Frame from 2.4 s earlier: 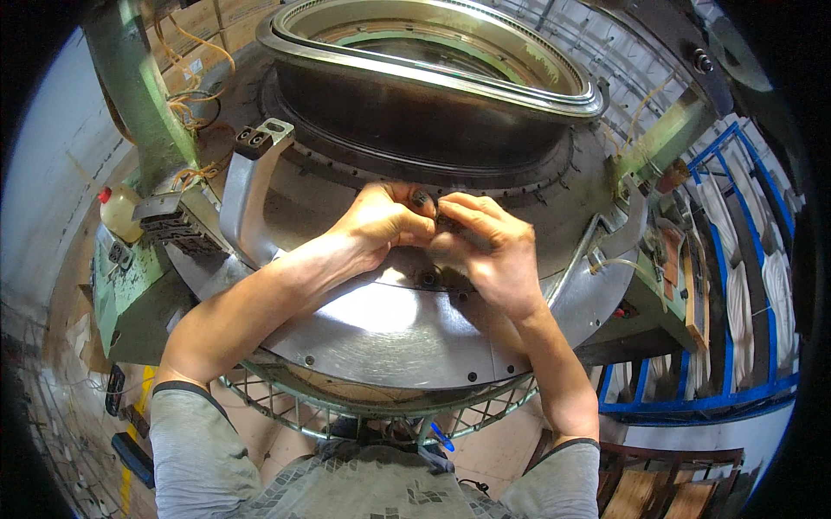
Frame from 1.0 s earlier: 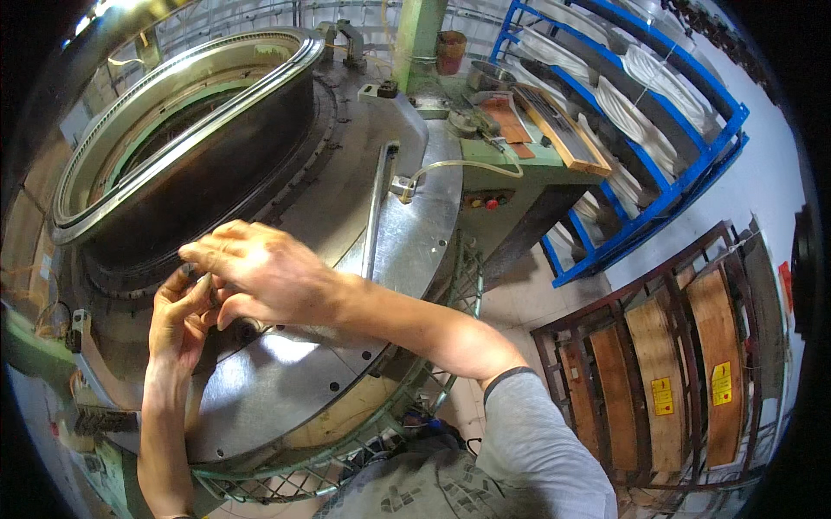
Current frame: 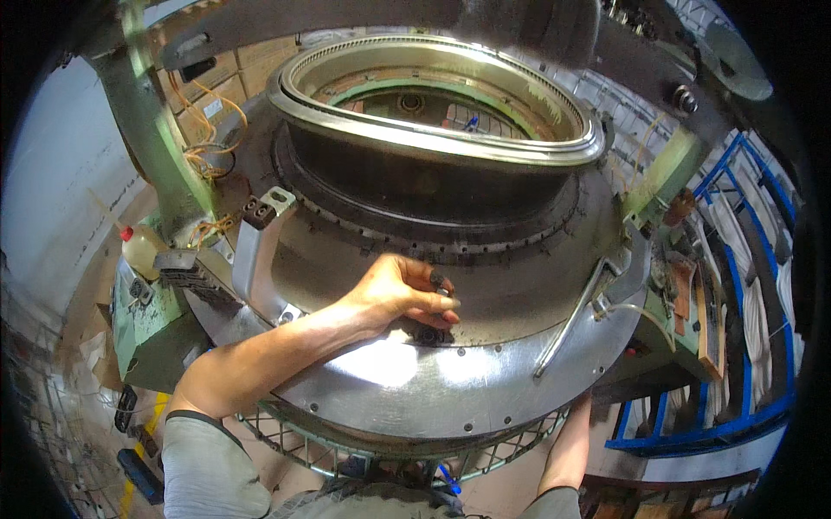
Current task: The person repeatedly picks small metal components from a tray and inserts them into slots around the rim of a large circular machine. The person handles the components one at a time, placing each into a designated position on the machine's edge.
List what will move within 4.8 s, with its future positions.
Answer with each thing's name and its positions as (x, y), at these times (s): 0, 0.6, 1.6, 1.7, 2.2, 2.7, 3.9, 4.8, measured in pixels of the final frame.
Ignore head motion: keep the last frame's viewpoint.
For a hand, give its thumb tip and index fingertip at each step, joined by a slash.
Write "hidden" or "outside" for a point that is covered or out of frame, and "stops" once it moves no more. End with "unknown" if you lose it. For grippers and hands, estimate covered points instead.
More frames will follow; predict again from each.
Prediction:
small stack of thin metal inserts: hidden hidden hidden hidden (466, 288) (512, 175) (508, 149) (507, 155)
left hand: (452, 302)/(448, 292) (448, 300)/(442, 294) (444, 284)/(440, 279) (447, 275)/(445, 270) (477, 264)/(475, 257) (520, 157)/(519, 129) (522, 132)/(512, 110) (518, 140)/(510, 113)
right hand: (586, 351)/(594, 351) (582, 347)/(587, 346) (629, 353)/(634, 349) (627, 352)/(631, 349) (468, 289)/(471, 283) (502, 183)/(508, 182) (523, 145)/(534, 136) (534, 148)/(532, 141)

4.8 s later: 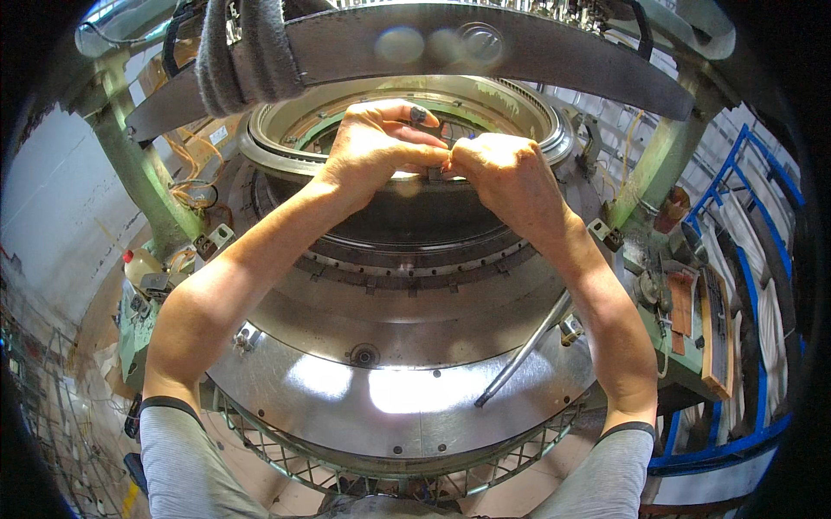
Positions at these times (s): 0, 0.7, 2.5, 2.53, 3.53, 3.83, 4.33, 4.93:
left hand: (441, 157)/(437, 130) (443, 159)/(438, 129) (435, 156)/(429, 129) (434, 157)/(428, 129) (429, 156)/(422, 128) (427, 155)/(421, 128) stops
right hand: (464, 163)/(458, 156) (466, 164)/(453, 153) (449, 165)/(449, 166) (448, 166)/(448, 166) (442, 164)/(446, 161) (437, 168)/(442, 163) stops

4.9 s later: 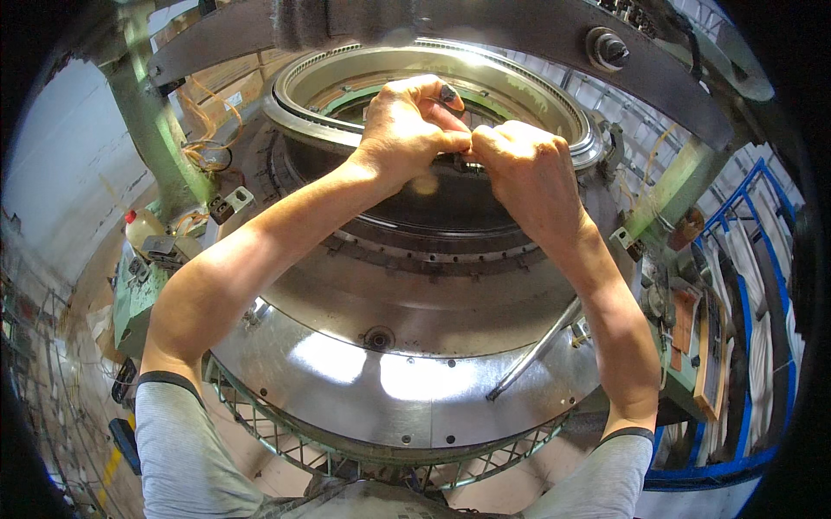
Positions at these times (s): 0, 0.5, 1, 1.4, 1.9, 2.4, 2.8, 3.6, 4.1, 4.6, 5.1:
right hand: (475, 149)/(488, 151) (475, 150)/(488, 152) (477, 151)/(461, 128) (470, 149)/(482, 153) (474, 153)/(455, 122) (467, 148)/(478, 148) (462, 145)/(476, 151) (460, 144)/(471, 152) stops

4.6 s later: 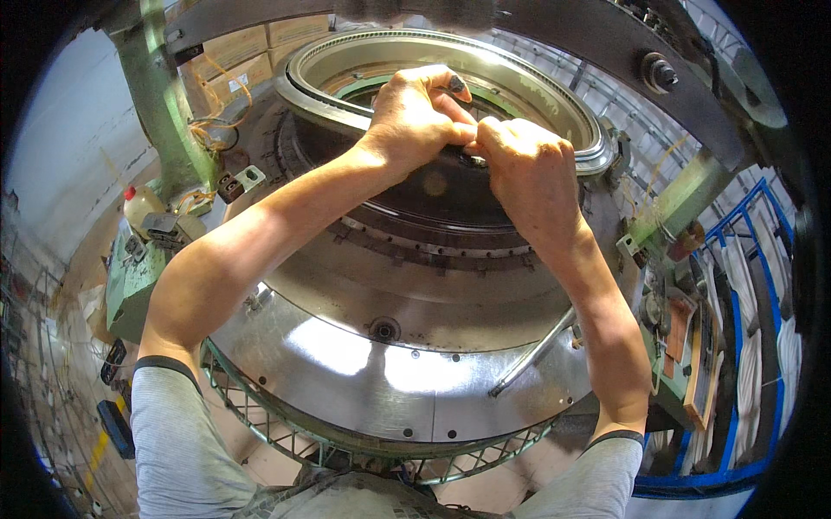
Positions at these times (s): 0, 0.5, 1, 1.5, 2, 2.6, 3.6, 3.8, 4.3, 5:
small stack of thin metal inserts: (466, 157) (462, 155) (463, 156) (458, 154) (449, 144) hidden hidden hidden hidden hidden
left hand: (468, 131)/(467, 103) (469, 131)/(466, 101) (472, 132)/(463, 102) (468, 130)/(462, 101) (451, 124)/(457, 96) (419, 244)/(422, 218) (425, 303)/(430, 281) stops
right hand: (475, 142)/(493, 151) (475, 139)/(488, 147) (473, 139)/(488, 149) (472, 140)/(480, 145) (464, 143)/(473, 131) (454, 166)/(468, 132) (486, 158)/(493, 138) (480, 145)/(482, 138) (463, 160)/(467, 133) (467, 165)/(471, 135)

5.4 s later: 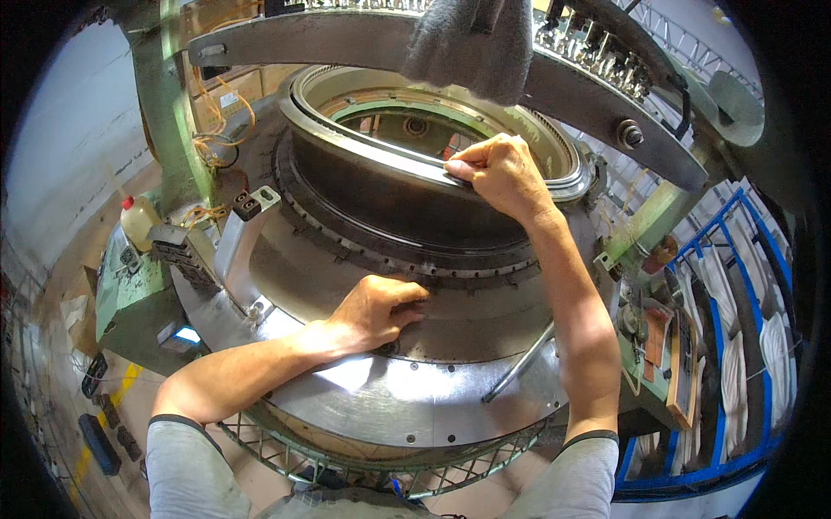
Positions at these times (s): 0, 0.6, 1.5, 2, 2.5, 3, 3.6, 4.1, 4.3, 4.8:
left hand: (419, 316)/(424, 300) (421, 318)/(424, 301) (413, 311)/(421, 297) (405, 302)/(423, 282) (537, 442)/(550, 420) (596, 482)/(602, 473) (600, 449)/(605, 439) (669, 420)/(669, 411) (688, 388)/(692, 376) (688, 357)/(692, 344)
right hand: (450, 167)/(451, 158) (476, 178)/(475, 169) (551, 192)/(540, 173) outside outside outside outside (602, 513)/(599, 510) (612, 508)/(610, 505) (637, 459)/(631, 459)

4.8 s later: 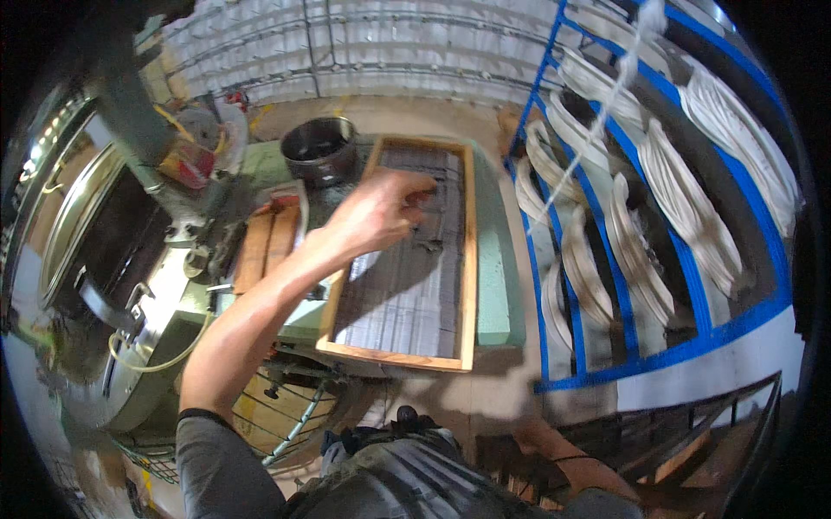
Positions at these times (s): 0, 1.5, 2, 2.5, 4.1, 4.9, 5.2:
second bunch of thin metal inserts: (422, 236) (422, 236) (422, 236) (422, 236) (422, 236) (419, 216) (422, 216)
right hand: (496, 394)/(493, 392) (620, 458)/(643, 425) (616, 465)/(634, 442) (619, 483)/(630, 463) (444, 206)/(436, 200) (441, 217)/(436, 205) (444, 218)/(439, 208)

